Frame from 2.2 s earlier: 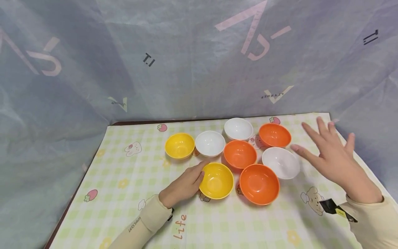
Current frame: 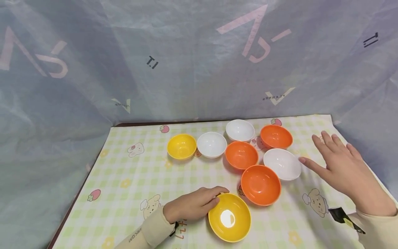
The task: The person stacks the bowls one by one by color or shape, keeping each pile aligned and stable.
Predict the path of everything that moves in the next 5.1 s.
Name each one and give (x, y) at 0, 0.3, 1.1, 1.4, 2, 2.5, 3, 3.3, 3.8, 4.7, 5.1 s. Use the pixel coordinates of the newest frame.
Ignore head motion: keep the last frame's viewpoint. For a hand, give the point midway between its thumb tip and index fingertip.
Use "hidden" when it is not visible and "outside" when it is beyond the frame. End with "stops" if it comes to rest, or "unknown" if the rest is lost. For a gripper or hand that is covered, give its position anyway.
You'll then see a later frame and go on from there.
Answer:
yellow bowl: (182, 147) (182, 147) (182, 147) (182, 147) (182, 147) (182, 147) (183, 147) (182, 148) (183, 150) (185, 153) (189, 156)
left hand: (226, 198) (227, 199) (227, 199) (228, 200) (226, 195) (180, 139) (176, 138) (172, 140) (173, 141) (177, 142) (183, 144)
right hand: (308, 148) (296, 156) (241, 208) (239, 205) stops

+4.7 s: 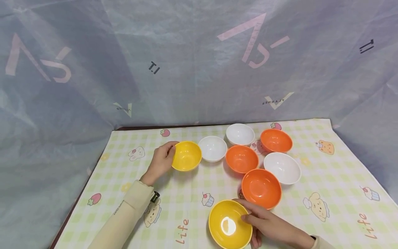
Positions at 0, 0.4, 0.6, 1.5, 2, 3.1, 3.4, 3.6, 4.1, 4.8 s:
yellow bowl: (230, 224) (230, 224) (231, 224) (230, 224) (231, 225) (231, 234) (232, 242) (233, 247) stops
yellow bowl: (186, 156) (190, 160) (193, 162) (204, 172) (214, 184) (223, 203) (226, 212) (229, 218) (229, 221) (230, 222)
left hand: (178, 145) (183, 148) (185, 150) (198, 157) (208, 167) (217, 182) (222, 189) (225, 196) (226, 198) (227, 199)

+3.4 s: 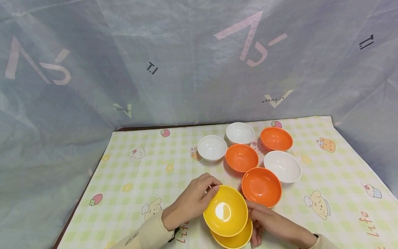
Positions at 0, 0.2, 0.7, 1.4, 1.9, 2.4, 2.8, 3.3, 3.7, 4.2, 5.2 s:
yellow bowl: (226, 211) (228, 217) (229, 220) (229, 221) stops
left hand: (221, 188) (225, 195) (226, 197) (226, 198) (227, 200) (228, 200) (227, 202) (228, 201) (229, 201) (228, 223) (227, 227)
right hand: (241, 213) (241, 212) (242, 210) (242, 211) (243, 209) (241, 210) (240, 209) (240, 209) (240, 209) (240, 209) (256, 211)

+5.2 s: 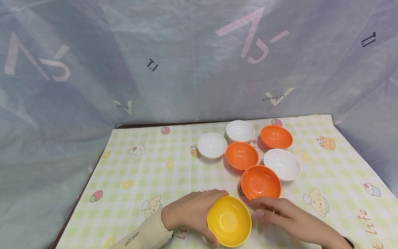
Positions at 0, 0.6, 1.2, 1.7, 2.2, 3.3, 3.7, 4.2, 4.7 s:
yellow bowl: (229, 221) (229, 221) (229, 220) (229, 220) (229, 221) (229, 221) (225, 222) (219, 225) (211, 221)
orange bowl: (261, 185) (261, 185) (261, 185) (261, 186) (260, 187) (259, 193) (253, 201) (247, 208) (237, 217)
right hand: (256, 208) (275, 172) (271, 174) (269, 176) (270, 178) (268, 180) (264, 186) (257, 191) (246, 198)

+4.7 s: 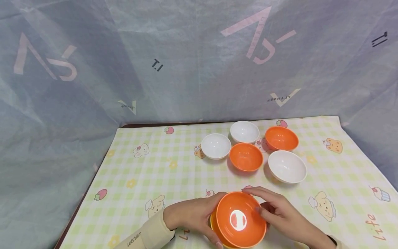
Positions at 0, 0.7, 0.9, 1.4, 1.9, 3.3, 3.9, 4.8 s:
orange bowl: (241, 219) (236, 221) stops
right hand: (250, 200) (247, 203) (245, 203) (244, 205) stops

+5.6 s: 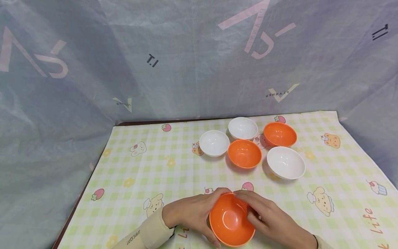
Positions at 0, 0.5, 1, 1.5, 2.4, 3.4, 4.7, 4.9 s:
right hand: (241, 205) (246, 195) (318, 102) (297, 111) (288, 126) (291, 126) stops

